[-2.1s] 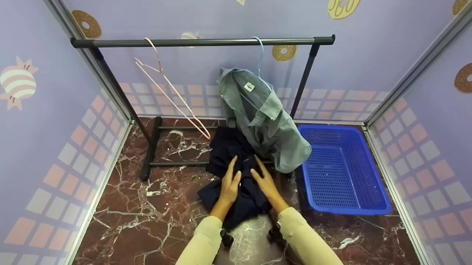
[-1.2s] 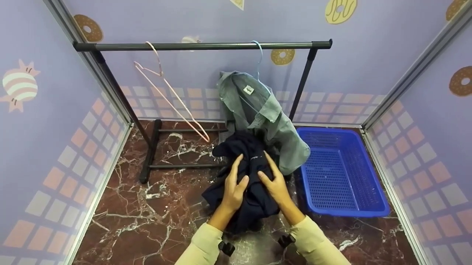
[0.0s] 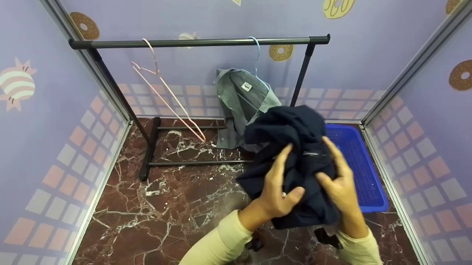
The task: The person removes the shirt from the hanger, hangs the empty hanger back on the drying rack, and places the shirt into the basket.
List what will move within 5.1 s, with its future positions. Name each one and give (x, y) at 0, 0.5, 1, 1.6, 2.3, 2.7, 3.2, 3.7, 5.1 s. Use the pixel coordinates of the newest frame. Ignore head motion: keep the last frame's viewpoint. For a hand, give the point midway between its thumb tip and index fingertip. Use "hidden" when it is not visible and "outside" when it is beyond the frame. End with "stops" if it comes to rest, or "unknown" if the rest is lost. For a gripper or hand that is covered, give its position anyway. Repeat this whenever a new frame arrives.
dark navy shirt: (296, 165) (332, 153) (356, 148) (357, 153) (334, 167) stops
left hand: (292, 162) (328, 148) (355, 136) (352, 130) (325, 148) (320, 157) (293, 171) (272, 171) (238, 159)
right hand: (316, 151) (359, 141) (384, 131) (376, 125) (341, 141) (338, 147) (316, 158) (309, 161) (328, 165)

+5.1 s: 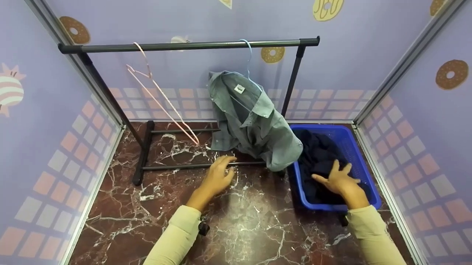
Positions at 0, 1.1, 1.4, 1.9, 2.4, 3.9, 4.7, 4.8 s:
dark navy shirt: (324, 166) (324, 166) (324, 168) (320, 170) (320, 171) (313, 184) stops
left hand: (232, 161) (232, 160) (231, 160) (229, 162) (227, 163) (229, 152) (233, 134) (233, 132)
right hand: (322, 164) (324, 162) (316, 141) (297, 141) (299, 152) (306, 140) (292, 119) (287, 116)

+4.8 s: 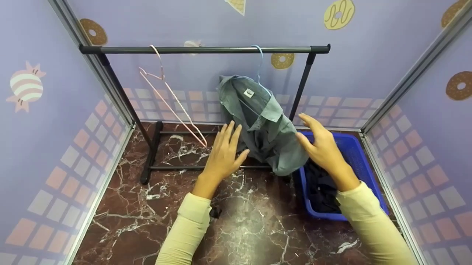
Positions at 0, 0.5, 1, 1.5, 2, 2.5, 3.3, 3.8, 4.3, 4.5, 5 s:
grey-green button-up shirt: (263, 126) (263, 126) (261, 126) (261, 126) (264, 126) (270, 137) (274, 154) (271, 159) (267, 162) stops
light blue wire hanger: (260, 91) (260, 91) (259, 91) (257, 91) (264, 92) (272, 108) (272, 134) (269, 143) (266, 148) stops
left hand: (241, 135) (240, 122) (231, 117) (229, 111) (223, 104) (217, 102) (229, 129) (227, 140) (224, 145) stops
right hand: (296, 121) (273, 105) (272, 106) (276, 105) (287, 107) (299, 124) (300, 149) (292, 150) (292, 159) (290, 160) (291, 156)

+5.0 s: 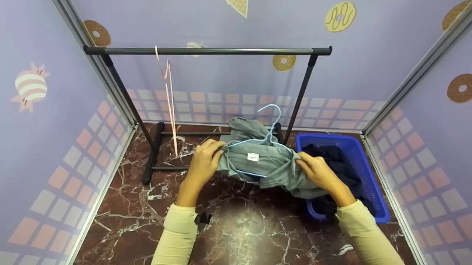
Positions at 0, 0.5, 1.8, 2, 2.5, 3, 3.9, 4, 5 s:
grey-green button-up shirt: (267, 162) (268, 160) (262, 160) (261, 160) (260, 160) (259, 161) (261, 159) (260, 157) (251, 158)
light blue wire hanger: (265, 148) (267, 145) (261, 146) (261, 146) (259, 146) (259, 147) (254, 140) (251, 138) (242, 135)
left hand: (223, 145) (226, 141) (251, 138) (252, 138) (249, 138) (249, 139) (242, 131) (240, 129) (229, 125)
right hand: (292, 158) (295, 154) (289, 155) (287, 156) (284, 151) (283, 150) (294, 150) (293, 147) (300, 145)

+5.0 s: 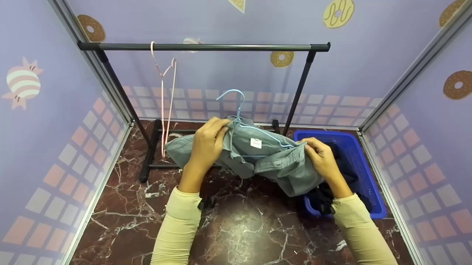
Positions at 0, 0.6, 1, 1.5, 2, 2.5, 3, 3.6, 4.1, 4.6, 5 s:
grey-green button-up shirt: (249, 155) (249, 157) (248, 156) (245, 157) (242, 160) (239, 164) (240, 165) (243, 166) stops
light blue wire hanger: (240, 132) (240, 133) (240, 133) (238, 132) (239, 132) (240, 136) (241, 136) (244, 138) (251, 143) (253, 143) (261, 142)
left hand: (227, 122) (227, 123) (227, 124) (224, 122) (226, 120) (228, 125) (229, 126) (235, 128) (242, 132) (244, 132) (239, 131)
right hand: (298, 142) (295, 146) (296, 148) (293, 152) (281, 156) (266, 161) (284, 153) (281, 150) (275, 156) (279, 156) (289, 153)

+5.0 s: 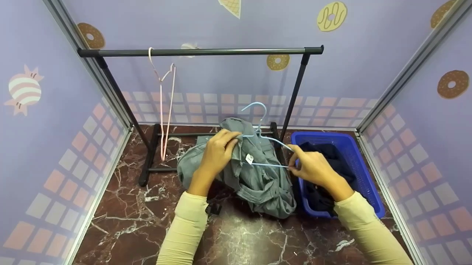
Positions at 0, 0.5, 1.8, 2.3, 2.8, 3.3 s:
light blue wire hanger: (259, 144) (265, 141) (282, 133) (279, 132) (279, 131) (282, 126)
left hand: (237, 134) (228, 133) (232, 153) (244, 164) (249, 167) (238, 146)
right hand: (286, 154) (296, 152) (309, 150) (304, 150) (304, 150) (307, 147)

